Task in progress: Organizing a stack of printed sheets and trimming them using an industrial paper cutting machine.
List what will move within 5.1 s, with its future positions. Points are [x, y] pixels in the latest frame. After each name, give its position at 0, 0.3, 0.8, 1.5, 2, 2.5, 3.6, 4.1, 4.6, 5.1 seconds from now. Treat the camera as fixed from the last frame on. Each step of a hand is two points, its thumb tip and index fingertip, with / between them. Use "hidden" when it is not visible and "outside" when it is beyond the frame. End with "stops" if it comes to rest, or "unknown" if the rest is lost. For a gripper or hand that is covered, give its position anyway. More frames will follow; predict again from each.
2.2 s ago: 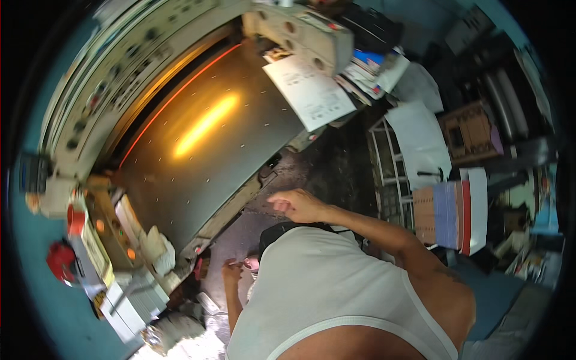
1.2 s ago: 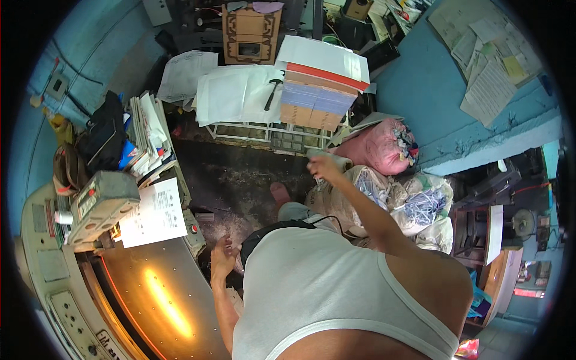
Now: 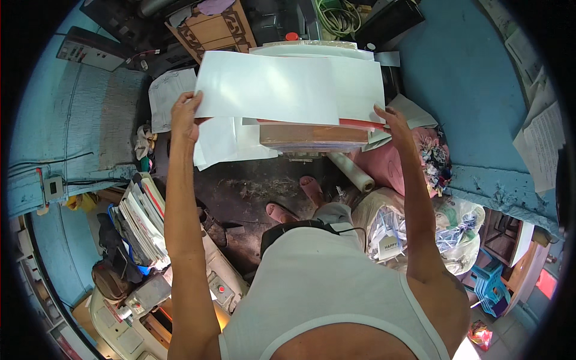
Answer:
loose white paper sheet: [265, 87] [209, 96] [240, 128] [230, 123] [230, 123] [230, 123] [230, 123] [230, 123] [230, 123] hidden
white paper stack with blue and red edges: [347, 93] [320, 88] [332, 85] [317, 82] [318, 80] [317, 88] [252, 209] [233, 334] [237, 344] [239, 345]
left hand: [202, 92]/[201, 93] [176, 144]/[172, 145] [246, 156]/[244, 157] [319, 138]/[323, 138] [339, 112]/[350, 119] [243, 94]/[254, 106] [229, 262]/[208, 252] outside [265, 356]/outside [268, 357]/outside
right hand: [376, 108]/[379, 108] [380, 103]/[380, 107] [403, 129]/[403, 111] [385, 94]/[377, 92] [377, 85]/[370, 87] [380, 98]/[373, 99] [309, 166]/[302, 138] [224, 327]/[206, 320] [220, 339]/[205, 337] [220, 337]/[208, 337]

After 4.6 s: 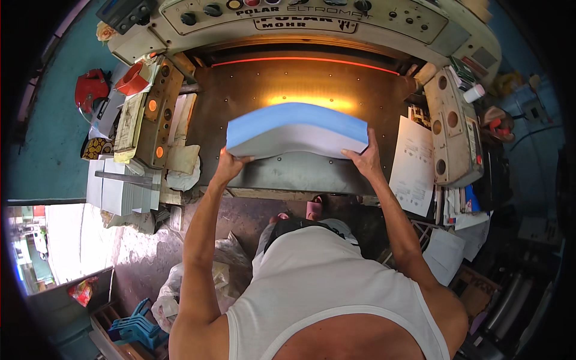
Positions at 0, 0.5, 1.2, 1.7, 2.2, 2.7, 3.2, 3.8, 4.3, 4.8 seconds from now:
white paper stack with blue and red edges: [297, 132] [296, 135] [264, 131] [254, 127] [244, 83] [227, 77] [232, 72] [232, 72] [240, 73] [254, 69]
left hand: [251, 154]/[247, 138] [249, 159]/[242, 142] [242, 167]/[236, 161] [251, 162]/[244, 163] [239, 106]/[239, 111] [222, 86]/[226, 92] [227, 80]/[230, 86] [221, 80]/[230, 84] [234, 83]/[238, 88] [247, 78]/[251, 80]
right hand: [345, 146]/[359, 126] [343, 146]/[353, 125] [281, 93]/[282, 84] [280, 96]/[295, 80] [259, 108]/[266, 100] [238, 87]/[242, 85] [246, 73]/[249, 74] [245, 72]/[247, 73] [253, 77]/[254, 76] [268, 71]/[268, 74]

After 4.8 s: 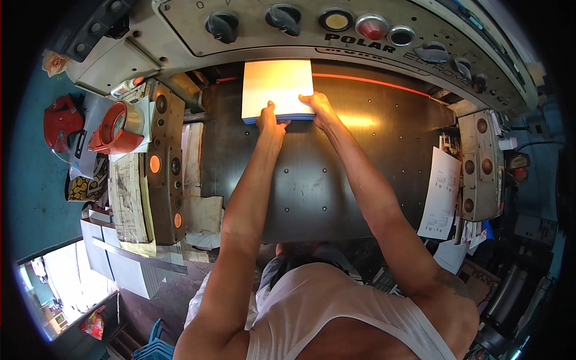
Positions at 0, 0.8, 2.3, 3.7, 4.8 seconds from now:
left hand: [269, 99]/[271, 100] [263, 126]/[229, 105] [293, 118]/[282, 121] [291, 121]/[282, 123] [274, 232]/[284, 208]
right hand: [299, 94]/[297, 95] [298, 128]/[317, 97] [340, 177]/[352, 159] unknown

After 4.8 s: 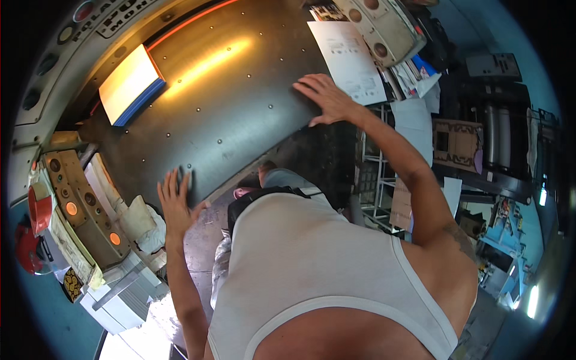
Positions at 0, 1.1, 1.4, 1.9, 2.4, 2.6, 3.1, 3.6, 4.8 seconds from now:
white paper stack with blue and red edges: [131, 85] [131, 85] [131, 85] [131, 85] [136, 89] [132, 100] [149, 126] [194, 174] [195, 139]
right hand: [311, 121]/[295, 85] [348, 110]/[328, 90] [347, 109]/[328, 90] [332, 115]/[320, 87] [155, 91]/[171, 81] [143, 92]/[160, 85] [162, 123]/[166, 123] [216, 211]/[218, 208] [210, 114]/[197, 93]

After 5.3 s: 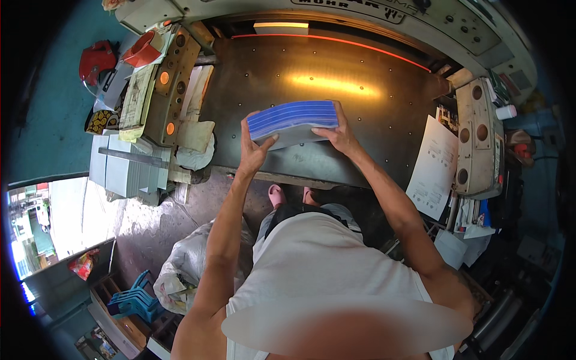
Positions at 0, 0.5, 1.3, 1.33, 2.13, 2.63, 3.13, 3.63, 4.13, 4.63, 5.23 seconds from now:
white paper stack with blue and red edges: [292, 124] [304, 146] [394, 324] [394, 328] outside stops
left hand: [276, 135]/[258, 113] [281, 147]/[273, 125] [414, 315]/[420, 303] [414, 321]/[420, 308] [407, 354]/[407, 343] outside/[401, 359] [399, 359]/[403, 358] [418, 304]/[424, 302] [389, 275]/[397, 263] [282, 72]/[266, 69] [263, 26]/[257, 30]
right hand: [314, 130]/[320, 103] [321, 150]/[337, 126] [390, 333]/[391, 324] [389, 336]/[390, 328] outside [385, 359]/[382, 355] [383, 355]/[374, 352] [380, 355]/[373, 352] [402, 319]/[399, 312] [385, 166]/[379, 164] [295, 27]/[307, 34]

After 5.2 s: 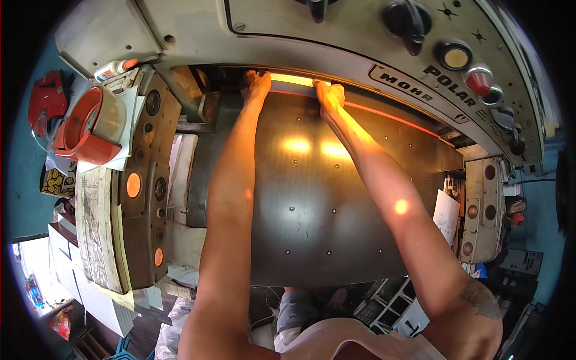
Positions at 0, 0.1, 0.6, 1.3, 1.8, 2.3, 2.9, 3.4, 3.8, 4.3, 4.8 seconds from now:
white paper stack with blue edges: [292, 84] [317, 86] [328, 201] [342, 235] [337, 254] [358, 301] outside outside stops
left hand: [270, 70]/[260, 74] [254, 72]/[248, 78] [300, 233]/[290, 224] [319, 264]/[307, 250] [309, 268]/[307, 261] [334, 304]/[333, 288] outside/[420, 356] outside outside outside/[408, 358] outside
right hand: [315, 81]/[326, 90] [305, 87]/[315, 95] [359, 225]/[363, 214] [368, 241]/[371, 225] [358, 268]/[364, 260] [371, 318]/[369, 310] outside outside outside outside outside

